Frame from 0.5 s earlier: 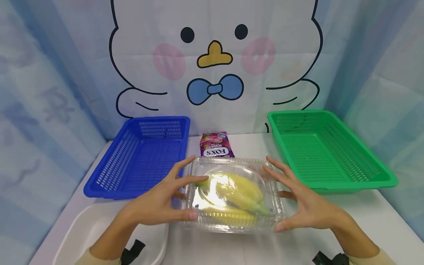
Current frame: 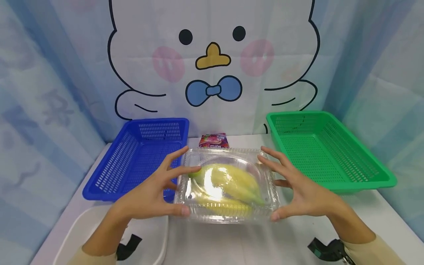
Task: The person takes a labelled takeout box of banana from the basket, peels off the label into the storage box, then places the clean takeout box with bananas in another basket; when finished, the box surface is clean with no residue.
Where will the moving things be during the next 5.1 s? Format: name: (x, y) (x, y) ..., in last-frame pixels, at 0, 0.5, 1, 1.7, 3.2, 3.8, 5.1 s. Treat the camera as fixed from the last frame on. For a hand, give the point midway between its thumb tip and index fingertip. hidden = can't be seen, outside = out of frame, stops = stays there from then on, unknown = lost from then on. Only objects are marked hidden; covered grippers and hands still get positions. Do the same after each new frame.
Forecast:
clear plastic takeout box with bananas: (227, 185) (213, 169) (194, 155) (168, 145) (130, 138) (134, 144) (142, 155)
left hand: (197, 186) (182, 173) (164, 158) (139, 146) (102, 139) (114, 144) (125, 155)
right hand: (266, 185) (250, 167) (232, 151) (203, 137) (160, 132) (160, 138) (166, 152)

